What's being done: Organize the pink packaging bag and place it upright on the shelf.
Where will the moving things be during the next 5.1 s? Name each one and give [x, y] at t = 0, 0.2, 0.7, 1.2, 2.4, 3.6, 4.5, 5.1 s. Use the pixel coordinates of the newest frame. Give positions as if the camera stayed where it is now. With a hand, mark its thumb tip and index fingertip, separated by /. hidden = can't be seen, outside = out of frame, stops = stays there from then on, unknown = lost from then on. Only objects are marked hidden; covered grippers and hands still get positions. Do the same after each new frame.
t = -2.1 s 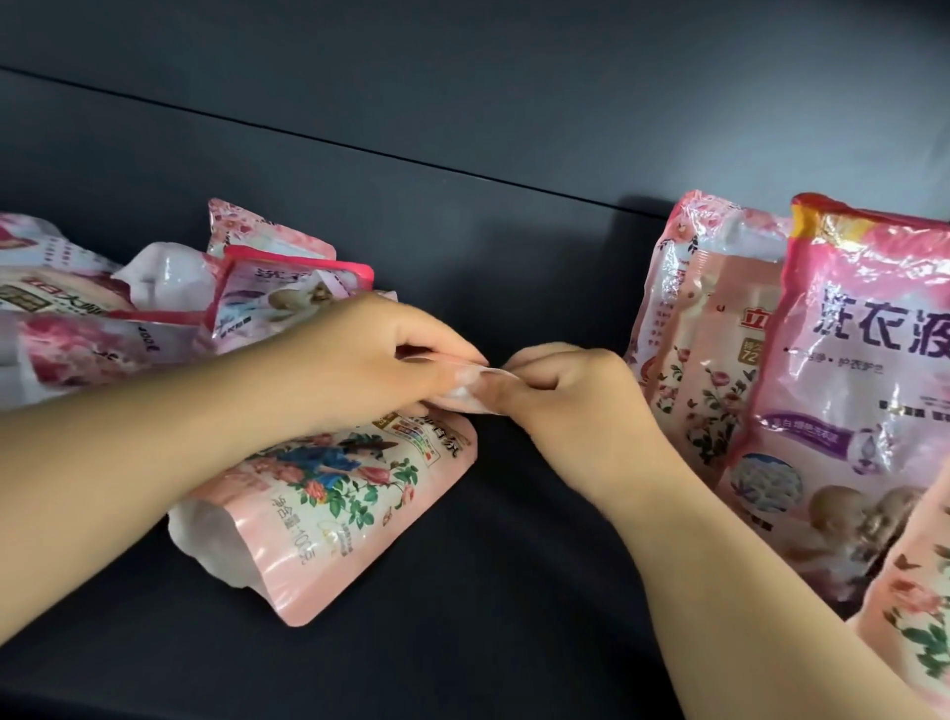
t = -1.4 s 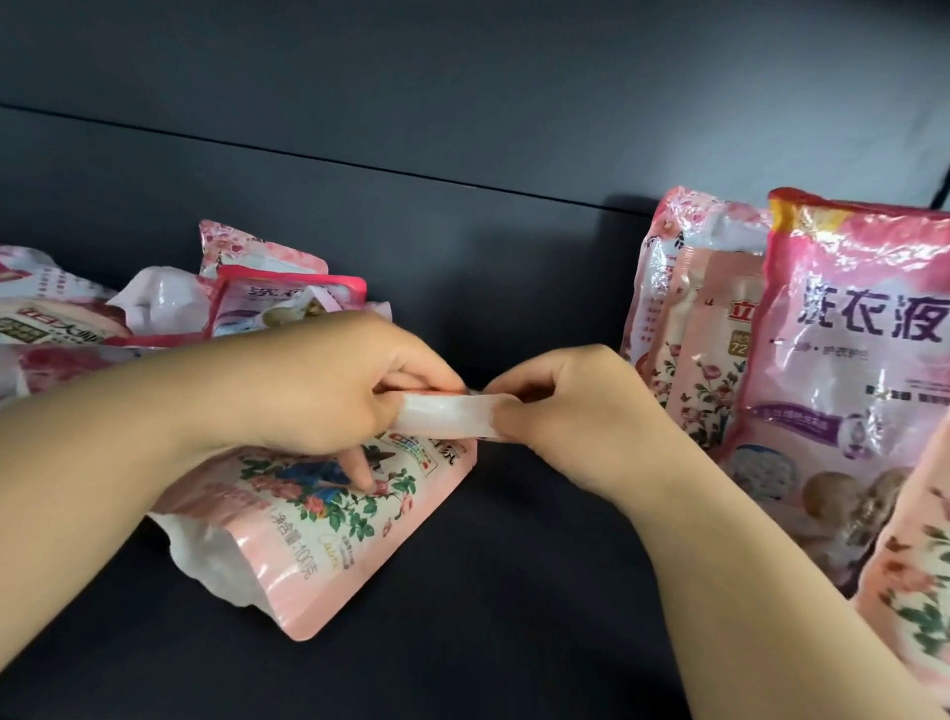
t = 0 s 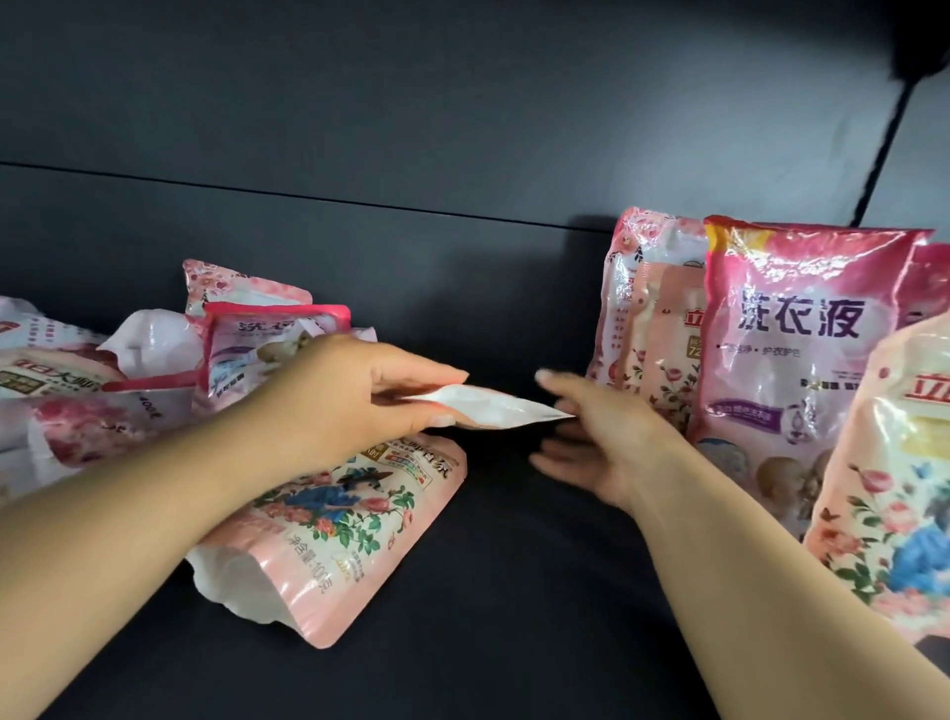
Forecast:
small peach floral detergent pouch: [482, 407] [498, 411] [457, 350] [484, 354] [509, 368] [483, 317] [466, 288] [466, 288]
small peach floral detergent pouch: [334, 520] [334, 520] [334, 520] [334, 520] [334, 520] [334, 520] [465, 371] [465, 338]
left hand: [455, 415]/[479, 362] [462, 420]/[490, 366] [447, 363]/[456, 314] [445, 328]/[448, 319] [420, 274]/[457, 277] [394, 382]/[397, 379] [415, 288]/[429, 309] [435, 385]/[419, 262]
right hand: [526, 371]/[538, 393] [495, 402]/[484, 405] [490, 362]/[470, 321] [537, 303]/[507, 311] [552, 305]/[545, 304] [516, 313]/[531, 306] [545, 264]/[526, 261] [529, 268]/[543, 260]

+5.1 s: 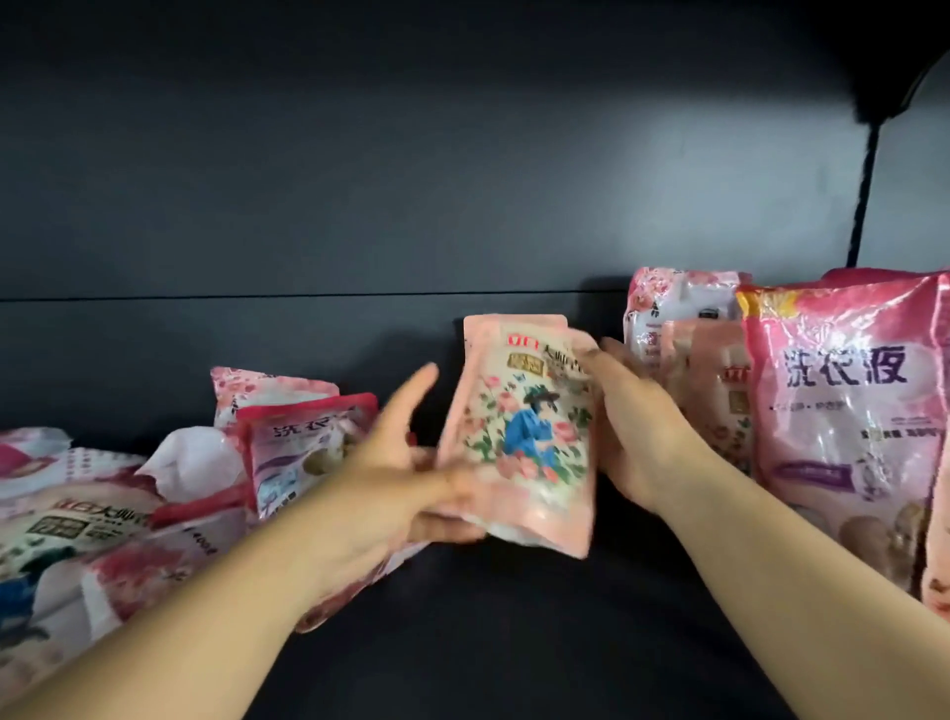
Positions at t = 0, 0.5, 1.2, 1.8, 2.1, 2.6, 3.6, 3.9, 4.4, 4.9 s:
small peach floral detergent pouch: [527, 438] [479, 397] [473, 439] [457, 452] [469, 481] [477, 483] [498, 485] [513, 433] [474, 429] [524, 407]
left hand: [496, 484]/[456, 355] [416, 363]/[430, 342] [441, 428]/[443, 451] [423, 423]/[410, 455] [439, 440]/[427, 467] [453, 451]/[490, 406] [484, 446]/[480, 391] [439, 396]/[451, 495] [438, 389]/[465, 391] [486, 475]/[479, 398]
right hand: [562, 345]/[571, 333] [429, 450]/[489, 329] [468, 424]/[472, 441] [476, 404]/[465, 408] [465, 430]/[465, 444] [461, 419]/[456, 429] [506, 429]/[478, 425] [518, 379]/[503, 405] [502, 333]/[482, 375] [528, 362]/[519, 358]

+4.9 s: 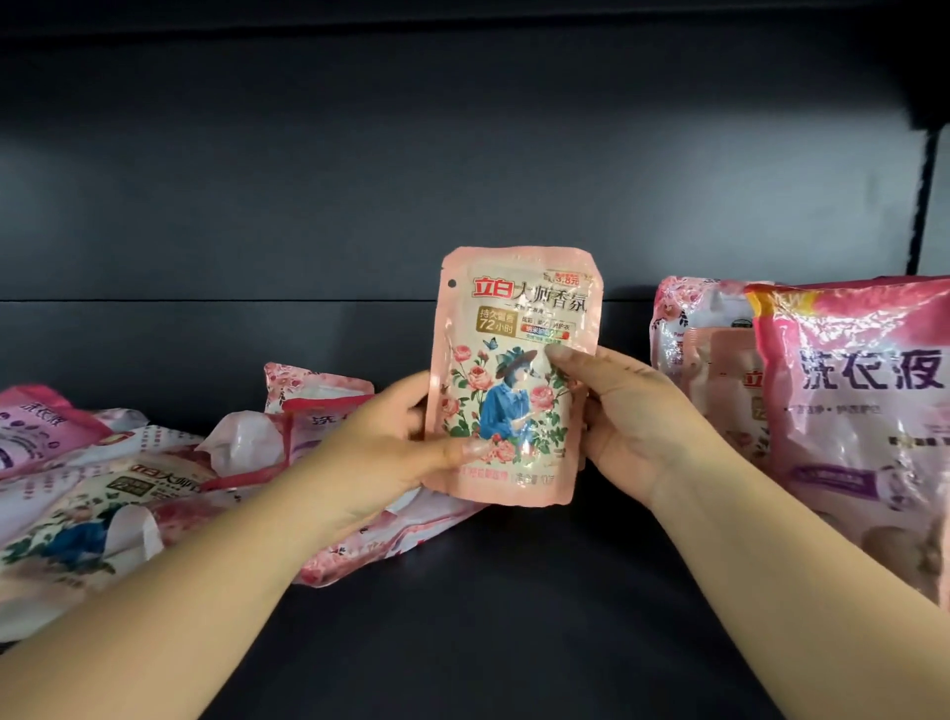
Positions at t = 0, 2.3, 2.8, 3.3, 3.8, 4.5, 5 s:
small peach floral detergent pouch: [509, 379] [537, 420] stops
pink blossom perfumed detergent pouch: [393, 534] [422, 474] [545, 416] [323, 288] [355, 361] [374, 432] [353, 427]
left hand: [490, 457]/[489, 388] [433, 341]/[477, 378] [542, 506]/[521, 323] [435, 318]/[361, 231] [401, 340]/[405, 283] [384, 409]/[391, 417] [340, 382]/[327, 389]
right hand: [538, 356]/[531, 353] [424, 371]/[411, 391] unknown

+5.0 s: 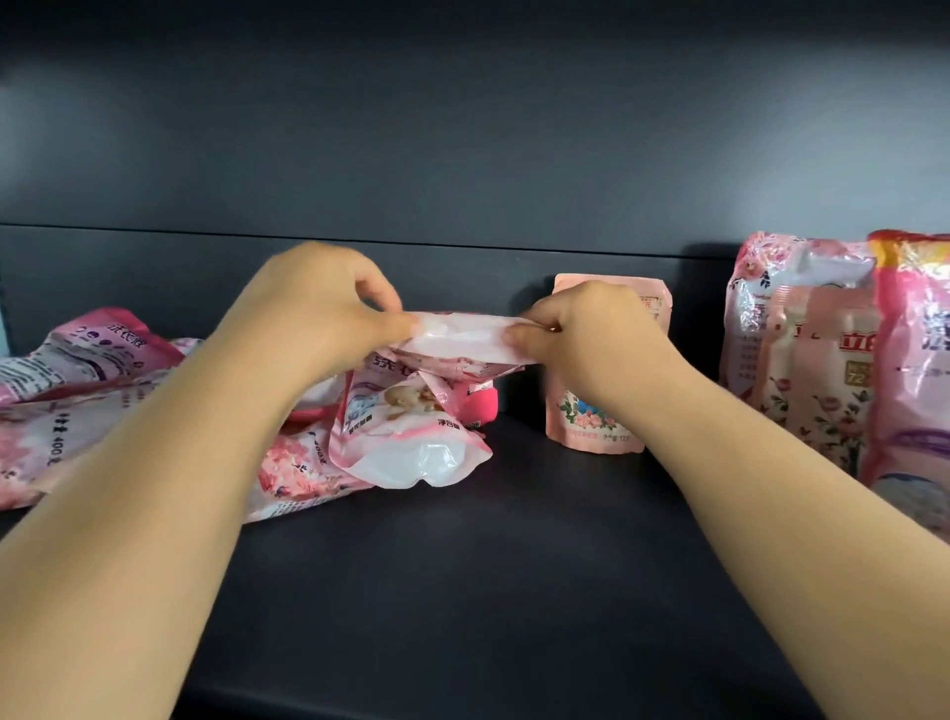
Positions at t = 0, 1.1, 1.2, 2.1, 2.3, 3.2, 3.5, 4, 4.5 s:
pink blossom perfumed detergent pouch: [460, 344] [485, 386] [481, 396] [507, 592] [534, 535] [648, 356] [641, 353] [630, 349] [614, 355]
bright pink detergent pouch with baby picture: [404, 419] [404, 419] [404, 419] [404, 419] [404, 419] [404, 419] [404, 419] [404, 419] [375, 450]
left hand: [422, 314]/[409, 319] [418, 375]/[451, 365] [412, 374]/[450, 371] [435, 456]/[451, 522] [507, 494]/[498, 471] [611, 337]/[603, 337] [598, 356]/[602, 353] [574, 299]/[547, 270] [409, 449]/[380, 393]
right hand: [511, 324]/[547, 363] [560, 351]/[492, 355] [557, 370]/[489, 371] [490, 502]/[493, 506] [518, 450]/[506, 446] [643, 327]/[651, 336] [629, 366]/[617, 372] [618, 402]/[632, 382] [449, 463]/[478, 416]

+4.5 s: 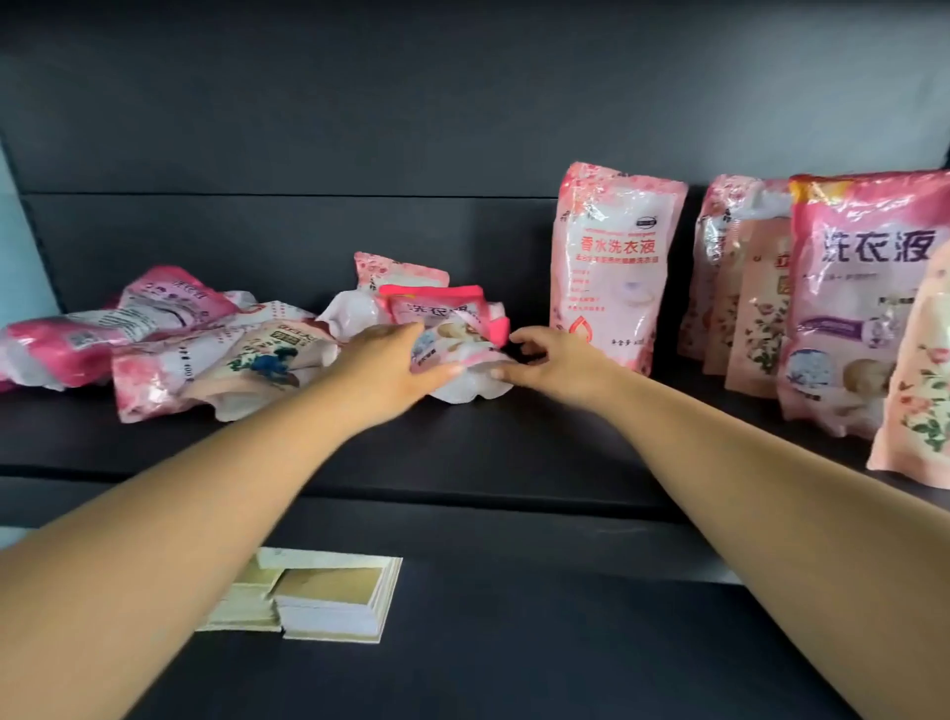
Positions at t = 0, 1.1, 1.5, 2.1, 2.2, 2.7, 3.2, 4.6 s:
bright pink detergent pouch with baby picture: [453, 344] [475, 418] [494, 417] [500, 439] [508, 433] [508, 464] [488, 495] [551, 475]
left hand: [459, 356]/[427, 319] [432, 439]/[469, 365] [428, 406]/[480, 395] [478, 425]/[541, 449] [487, 401]/[482, 432] [514, 447]/[509, 469] [434, 551]/[466, 478] [570, 558]/[552, 531]
right hand: [487, 367]/[502, 335] [501, 440]/[525, 461] [549, 401]/[568, 414] [529, 413]/[530, 399] [525, 396]/[528, 395] [524, 439]/[501, 440] [575, 516]/[552, 425] [623, 545]/[571, 501]

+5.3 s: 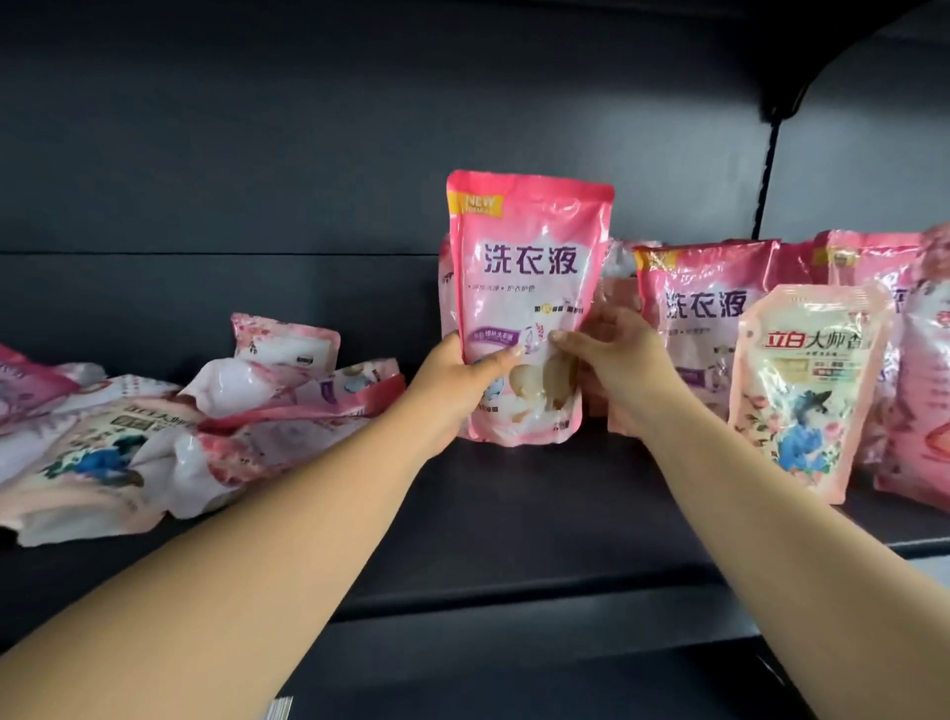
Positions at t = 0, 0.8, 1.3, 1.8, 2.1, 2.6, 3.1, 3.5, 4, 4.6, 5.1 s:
bright pink detergent pouch with baby picture: [524, 309] [484, 347] stops
pink blossom perfumed detergent pouch: [260, 453] [260, 453] [235, 454] [250, 610] [261, 672] outside [559, 305] [557, 369] [555, 381] [474, 384] hidden
large peach floral detergent pouch: [97, 468] [97, 468] [97, 468] [97, 468] [97, 468] [97, 468] [97, 468] [97, 468] [97, 468] [104, 472] [70, 473]
left hand: [524, 348]/[508, 335] [338, 411]/[322, 402] [134, 499]/[145, 488] [184, 514]/[237, 524] [209, 665]/[170, 561] outside [565, 404]/[473, 315] [582, 474]/[485, 368] [536, 476]/[488, 379] [137, 488]/[169, 483] [147, 394]/[179, 411]
right hand: [548, 331]/[565, 319] [418, 384]/[436, 359] [168, 470]/[171, 437] [164, 711]/[110, 639] [332, 621]/[336, 545] outside/[388, 690] [600, 301]/[583, 318] [615, 348]/[597, 375] [615, 390]/[639, 357] [219, 381]/[234, 392] [226, 386]/[248, 356]

